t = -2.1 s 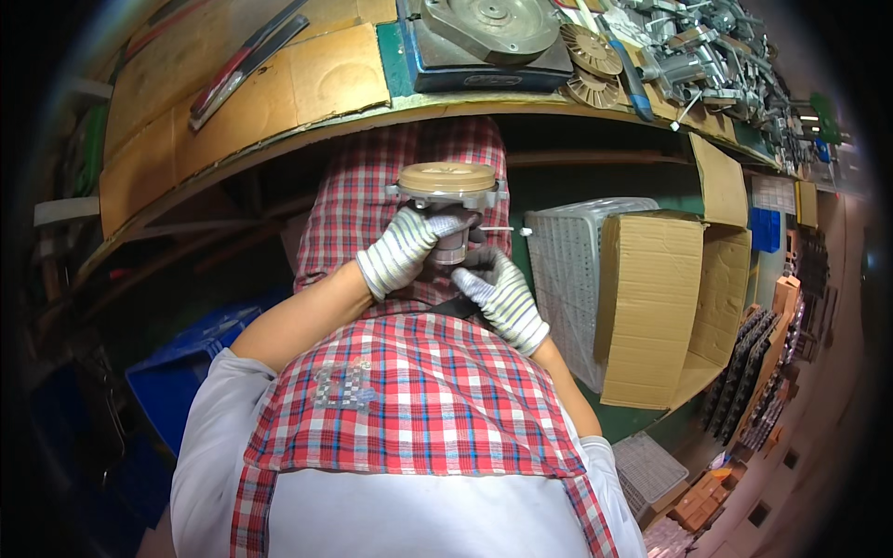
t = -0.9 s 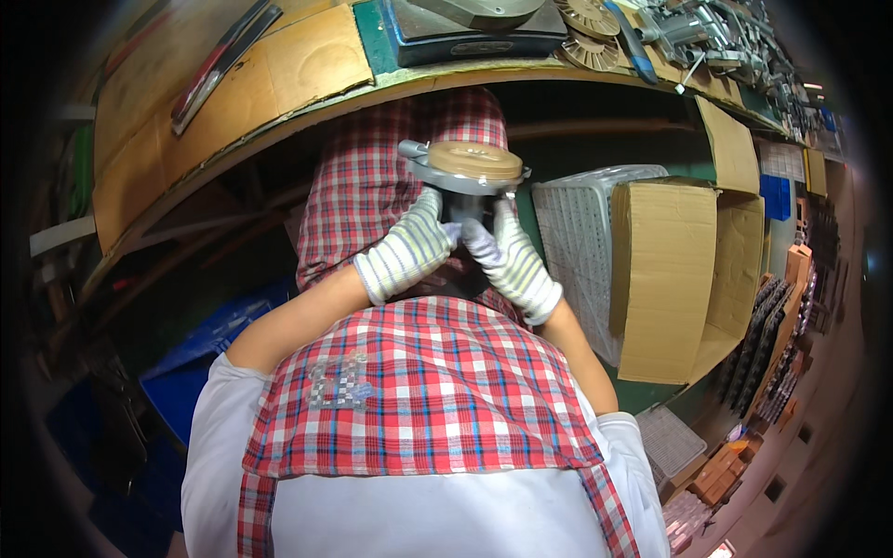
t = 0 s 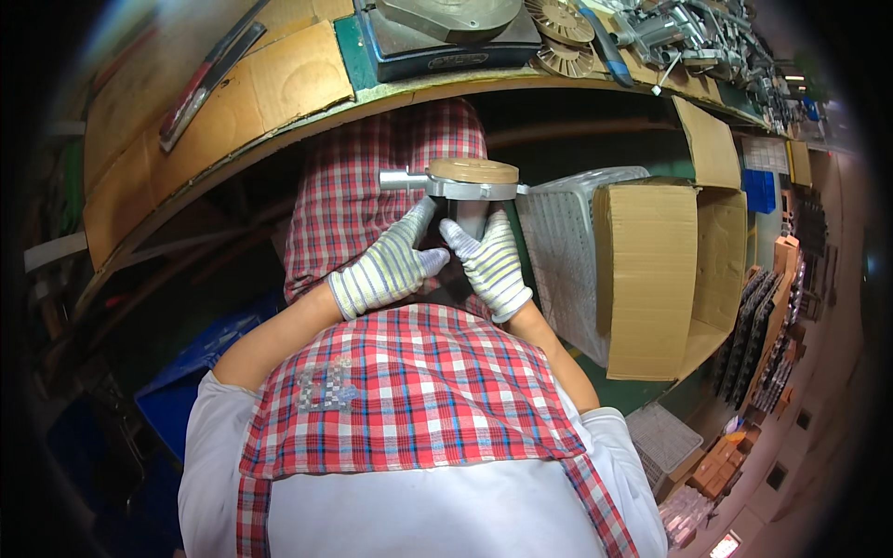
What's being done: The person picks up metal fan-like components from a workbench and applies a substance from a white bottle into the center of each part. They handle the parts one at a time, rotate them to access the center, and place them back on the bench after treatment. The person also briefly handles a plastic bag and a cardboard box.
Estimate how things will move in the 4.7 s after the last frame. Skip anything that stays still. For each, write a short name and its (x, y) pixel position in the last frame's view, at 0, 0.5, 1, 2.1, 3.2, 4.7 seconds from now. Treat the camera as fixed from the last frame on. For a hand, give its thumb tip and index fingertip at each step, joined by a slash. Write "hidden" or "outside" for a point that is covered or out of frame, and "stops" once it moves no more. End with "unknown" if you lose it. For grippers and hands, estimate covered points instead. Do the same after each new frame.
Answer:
metal blower assembly with tan impeller: (469, 193) (512, 210) (704, 101) (671, 28) stops
tan finned impeller: (561, 21) (561, 21) (561, 21) (561, 21) (561, 21) outside
left hand: (448, 253)/(438, 197) (381, 213)/(411, 191) (241, 81)/(246, 61) (250, 85)/(255, 69) (267, 79)/(270, 64) (253, 82)/(259, 67)
right hand: (440, 223)/(474, 189) (522, 235)/(495, 205) (685, 115)/(709, 108) outside unknown

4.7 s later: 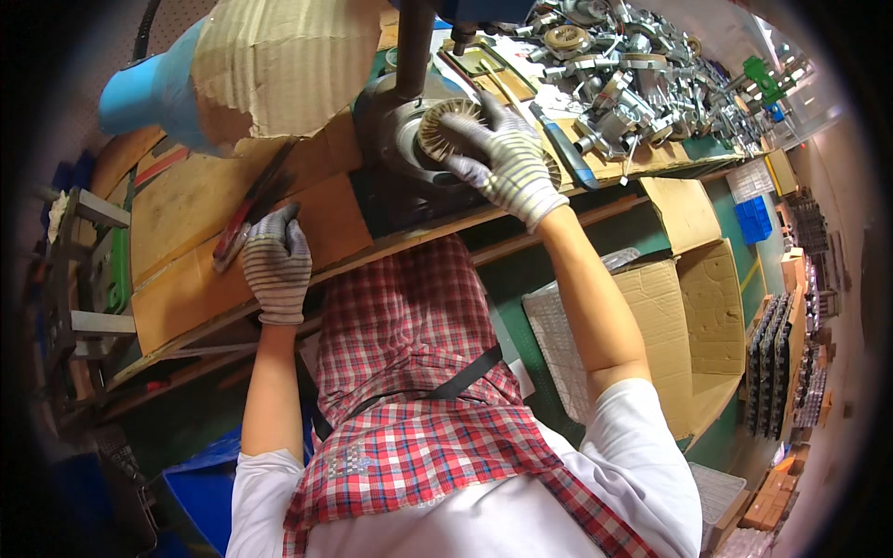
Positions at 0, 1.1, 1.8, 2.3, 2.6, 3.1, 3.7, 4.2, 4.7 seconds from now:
tan finned impeller: (547, 172) (540, 143) (332, 115) (328, 121) stops
red-handled file and flat blade: (251, 209) (251, 209) (237, 215) (242, 179) (246, 174) (295, 168) (338, 178) (331, 187) (331, 187)
left hand: (290, 224)/(293, 210) (294, 223)/(296, 207) (284, 208)/(260, 182) (251, 179)/(237, 172) (247, 183)/(239, 171) (297, 175)/(288, 157) (345, 182)/(320, 165) (188, 275)/(172, 262) (153, 290)/(141, 283)
right hand: (449, 165)/(448, 119) (535, 143)/(575, 119) (343, 123)/(349, 90) (379, 265)/(365, 224) (419, 297)/(410, 254) (402, 285)/(412, 229) (404, 296)/(408, 251) (439, 291)/(434, 259) (412, 297)/(408, 266)

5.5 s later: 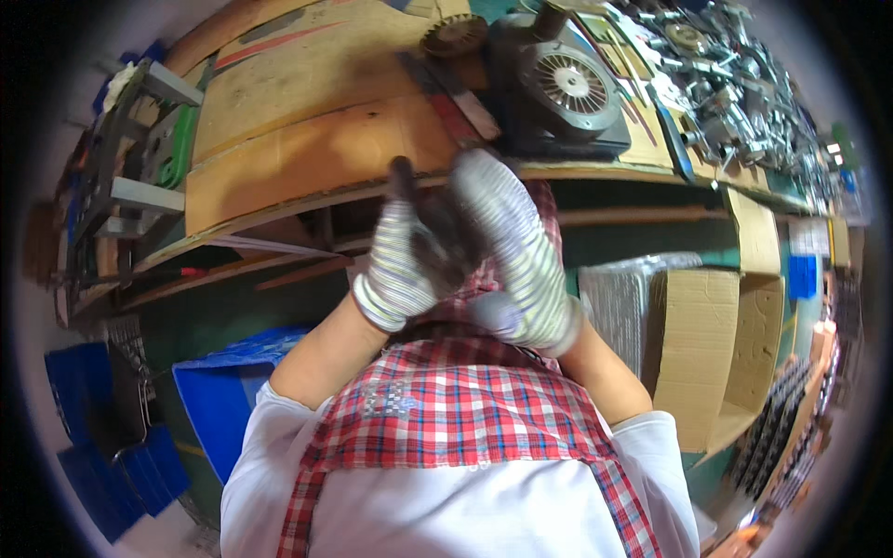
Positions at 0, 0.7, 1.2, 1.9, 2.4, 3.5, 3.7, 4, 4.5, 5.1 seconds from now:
open cardboard box of impellers: (719, 356) (738, 355) (728, 369) (726, 386) (724, 451) (727, 441) (726, 443) (719, 453) (714, 454) (734, 438)
white plastic crate: (618, 321) (618, 321) (618, 321) (654, 392) (665, 416) (630, 397) stops
left hand: (396, 161)/(474, 172) (382, 110)/(394, 93) (395, 106)/(388, 87) (408, 112)/(404, 95) (400, 97)/(394, 81) (723, 187)/(748, 179) (718, 175)/(747, 173) (715, 183)/(742, 178) (701, 174)/(715, 169) (814, 205)/(812, 203)
right hand: (458, 317)/(456, 177) (695, 363)/(715, 366) (711, 358)/(727, 360) (712, 391)/(731, 397) (720, 476)/(733, 484) (706, 448)/(715, 464) (699, 451)/(709, 468) (685, 455)/(688, 474) (674, 447)/(678, 462) (730, 439)/(725, 458)

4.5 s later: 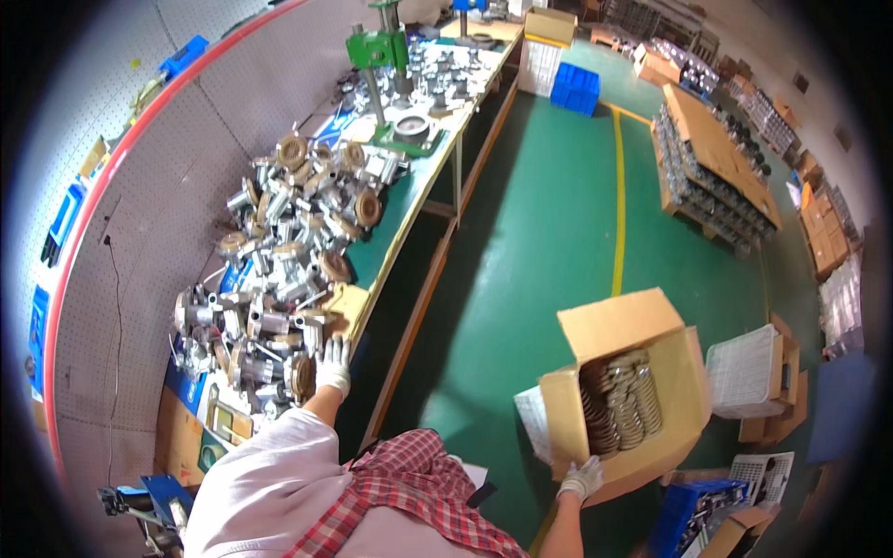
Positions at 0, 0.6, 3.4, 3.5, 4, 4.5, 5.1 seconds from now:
open cardboard box of impellers: (624, 405) (617, 373) stops
metal blower assembly with black motor: hidden hidden (415, 65) (415, 65) (417, 55) (414, 40) (414, 40)
metal blower assembly with black motor: hidden hidden (448, 66) (448, 66) (448, 66) (446, 65) (445, 39)
left hand: (343, 368)/(344, 340) (397, 198)/(398, 191) (590, 149)/(594, 157) (575, 140)/(577, 149) (556, 135)/(557, 145) (555, 144)/(554, 154) (537, 153)/(536, 161)
right hand: (571, 463)/(590, 463) (604, 409)/(626, 412) (413, 49)/(412, 44) (415, 46)/(412, 41) (413, 57)/(408, 56) (450, 66)/(437, 68) (476, 60)/(462, 63)

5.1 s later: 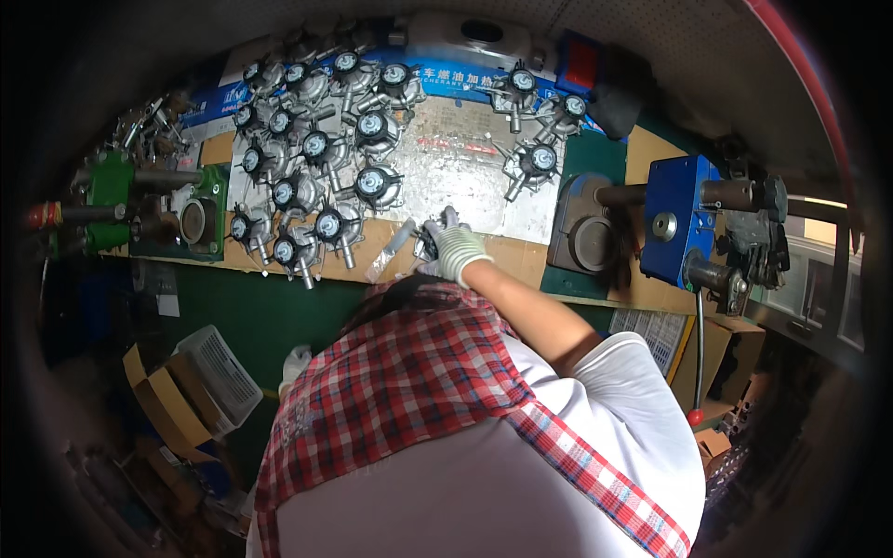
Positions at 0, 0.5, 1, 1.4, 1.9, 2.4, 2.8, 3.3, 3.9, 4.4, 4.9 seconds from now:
flat metal strip: (391, 250) (391, 250) (424, 262) (501, 272) (553, 284) hidden hidden hidden hidden hidden hidden
metal blower assembly with black motor: (435, 240) (539, 231) (539, 231) (539, 231) (539, 231) (534, 226) (539, 232) stops
metal blower assembly with black motor: (373, 183) (373, 183) (373, 183) (373, 183) (373, 183) (373, 183) (373, 183) (446, 177) hidden hidden hidden
metal blower assembly with black motor: (373, 126) (373, 126) (373, 126) (373, 126) (373, 126) (373, 126) (373, 126) (373, 126) (373, 124) (438, 130) (469, 133)
metal blower assembly with black motor: (329, 225) (329, 225) (329, 225) (329, 225) (324, 219) (331, 220) (358, 232) (427, 236) (463, 232) stops
metal blower assembly with black motor: (286, 251) (286, 251) (286, 251) (286, 251) (286, 251) (286, 251) (286, 251) (286, 251) (291, 247) (366, 225) (430, 203)
left hand: (304, 349)/(304, 345) (324, 261)/(321, 242) (318, 252)/(316, 233) (320, 221)/(307, 198) (330, 216)/(309, 198) (350, 222)/(314, 205) (371, 238)/(339, 221) (438, 249)/(412, 218) (308, 248)/(279, 233) (377, 239)/(366, 215) (356, 163)/(344, 131)
right hand: (435, 253)/(441, 218) (451, 220)/(453, 212) (418, 260)/(420, 259) (520, 278)/(516, 270) (573, 283)/(571, 280) (517, 226)/(549, 202) (426, 211)/(435, 168) (447, 195)/(443, 158) (375, 150)/(386, 104) (437, 152)/(446, 114) (409, 83)/(407, 59)

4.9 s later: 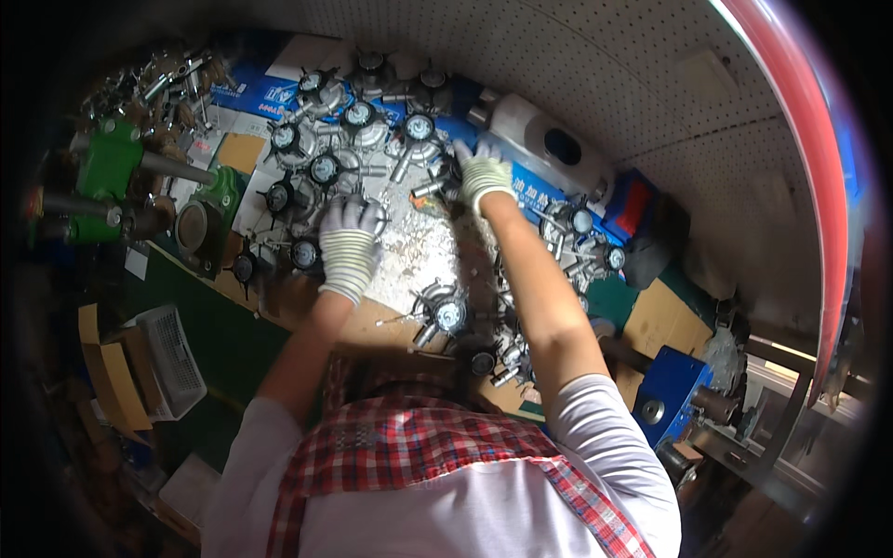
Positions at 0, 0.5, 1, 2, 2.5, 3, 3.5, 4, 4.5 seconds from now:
metal blower assembly with black motor: (507, 254) (535, 267) (535, 267) hidden hidden hidden hidden hidden hidden
metal blower assembly with black motor: (463, 170) (512, 191) (528, 185) stops
metal blower assembly with black motor: (246, 265) (246, 265) (247, 267) (360, 310) stops
metal blower assembly with black motor: (304, 254) (304, 254) (302, 257) (416, 273) stops
metal blower assembly with black motor: (356, 220) (440, 246) (468, 254) hidden hidden hidden hidden hidden hidden
metal blower assembly with black motor: (279, 198) (279, 198) (279, 198) (279, 198) (279, 198) (279, 198) (279, 198) (301, 220) (329, 260)
metal blower assembly with black motor: (325, 169) (325, 169) (325, 169) (325, 172) (379, 209) (379, 215) stops
metal blower assembly with black motor: (360, 114) (360, 114) (360, 114) (360, 114) (360, 114) (384, 150) (409, 162) hidden hidden
metal blower assembly with black motor: (419, 128) (419, 128) (419, 128) (432, 141) (450, 149) (466, 158) stops
metal blower assembly with black motor: (311, 82) (311, 82) (311, 82) (311, 82) (311, 82) (311, 82) (311, 82) (301, 96) (327, 151)
metal blower assembly with black motor: (433, 82) (433, 82) (433, 82) (433, 82) (433, 82) (433, 82) (417, 89) (433, 106) (433, 106)
left hand: (383, 248)/(381, 209) (453, 261)/(464, 235) (267, 272)/(237, 244) (334, 204)/(328, 155) (387, 232)/(374, 198) (393, 213)/(377, 208) (383, 219)/(379, 200) (327, 240)/(315, 207) (345, 278)/(343, 233)
right hand: (462, 175)/(468, 145) (513, 205)/(527, 164) (326, 273)/(311, 228) (422, 148)/(457, 120) (398, 132)/(427, 102) (372, 154)/(390, 132) (411, 85)/(426, 65) (319, 106)/(312, 76) (333, 158)/(334, 155)

